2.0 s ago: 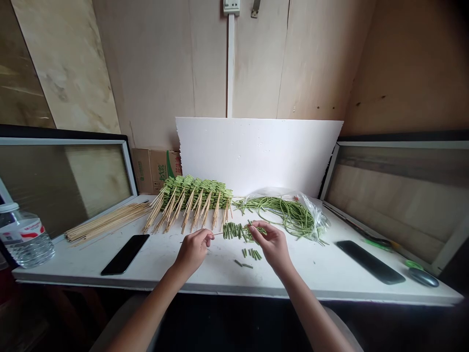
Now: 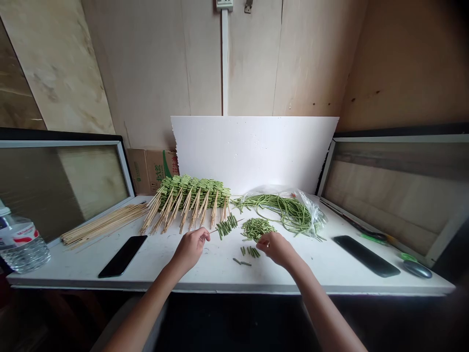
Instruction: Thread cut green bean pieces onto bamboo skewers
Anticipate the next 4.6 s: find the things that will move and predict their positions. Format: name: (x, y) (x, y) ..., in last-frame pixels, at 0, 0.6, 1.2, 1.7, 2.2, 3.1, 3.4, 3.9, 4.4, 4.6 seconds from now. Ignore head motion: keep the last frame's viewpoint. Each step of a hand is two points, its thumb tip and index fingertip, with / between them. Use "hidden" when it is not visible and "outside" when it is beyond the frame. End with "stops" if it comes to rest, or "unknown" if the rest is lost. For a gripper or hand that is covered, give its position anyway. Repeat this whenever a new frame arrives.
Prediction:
bamboo skewer threaded with green bean pieces: (223, 228) (224, 229) (230, 230) (230, 231) (230, 231) (233, 230) (234, 231) (234, 229) (227, 226) (227, 226)
cut green bean piece: (257, 245) (257, 238) (248, 225) (247, 226) (247, 226) (250, 225) (252, 224) (249, 223) hidden hidden
left hand: (204, 235)/(209, 241) (206, 235)/(210, 239) (212, 237)/(214, 242) (212, 237)/(215, 242) (213, 236)/(215, 242) (215, 235)/(217, 240) (215, 236)/(217, 243) (214, 234)/(216, 240) (209, 232)/(211, 239) (209, 232)/(211, 238)
right hand: (256, 244)/(258, 248) (258, 239)/(258, 242) (257, 220)/(252, 222) (256, 221)/(251, 222) (255, 221)/(251, 223) (257, 220)/(254, 220) (256, 222)/(253, 222) (253, 222)/(251, 220) unknown

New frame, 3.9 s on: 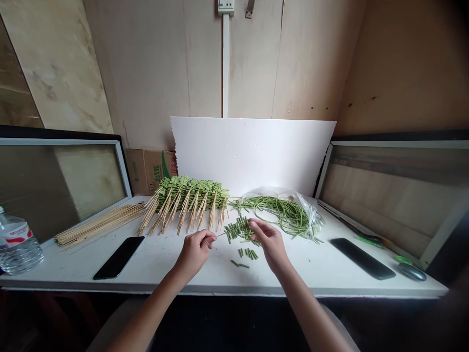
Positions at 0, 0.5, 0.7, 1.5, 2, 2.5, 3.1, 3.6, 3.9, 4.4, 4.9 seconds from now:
cut green bean piece: (255, 254) (253, 255) (253, 256) (250, 227) (249, 228) (247, 229) (246, 228) hidden hidden hidden hidden
cut green bean piece: hidden hidden hidden hidden hidden hidden (254, 255) (253, 255) (250, 237) (250, 227) (250, 228)

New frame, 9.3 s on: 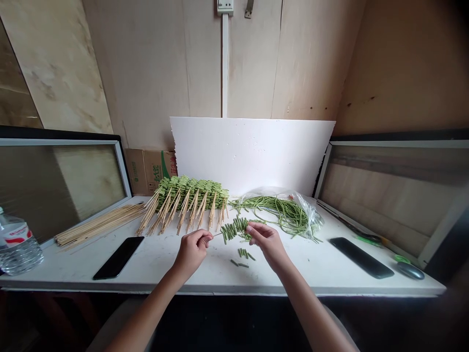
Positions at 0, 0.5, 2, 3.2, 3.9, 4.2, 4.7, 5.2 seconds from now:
cut green bean piece: hidden hidden hidden (250, 256) (250, 256) (249, 256) (252, 227) (251, 229)
right hand: (249, 228)/(247, 225) (256, 221)/(253, 222) (255, 222)/(252, 224) (252, 224)/(249, 225) (249, 230)/(245, 230) (253, 257)/(252, 259) (256, 223)/(251, 225) (255, 225)/(251, 227)

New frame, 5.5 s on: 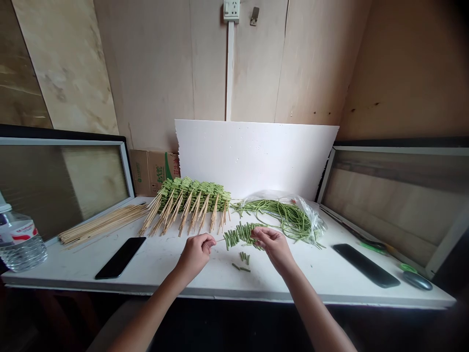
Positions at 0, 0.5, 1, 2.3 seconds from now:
bamboo skewer threaded with green bean pieces: (235, 235) (234, 234) (230, 230) (209, 211)
left hand: (212, 240)/(215, 248) (209, 239)/(212, 246) (206, 236)/(209, 243) (203, 227)/(202, 233)
right hand: (255, 230)/(253, 231) (252, 231)/(248, 231) (251, 259)/(247, 260) (253, 254)/(250, 256)

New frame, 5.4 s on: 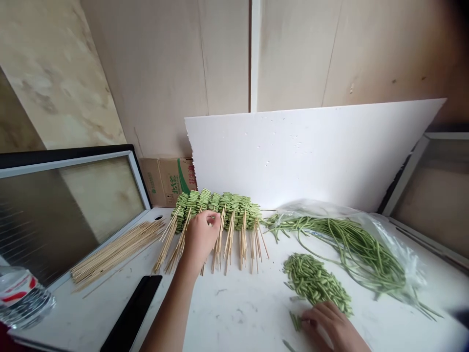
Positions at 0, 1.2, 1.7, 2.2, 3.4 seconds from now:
left hand: (219, 215)/(218, 218) (118, 247)/(126, 246) (154, 295)/(141, 282) unknown

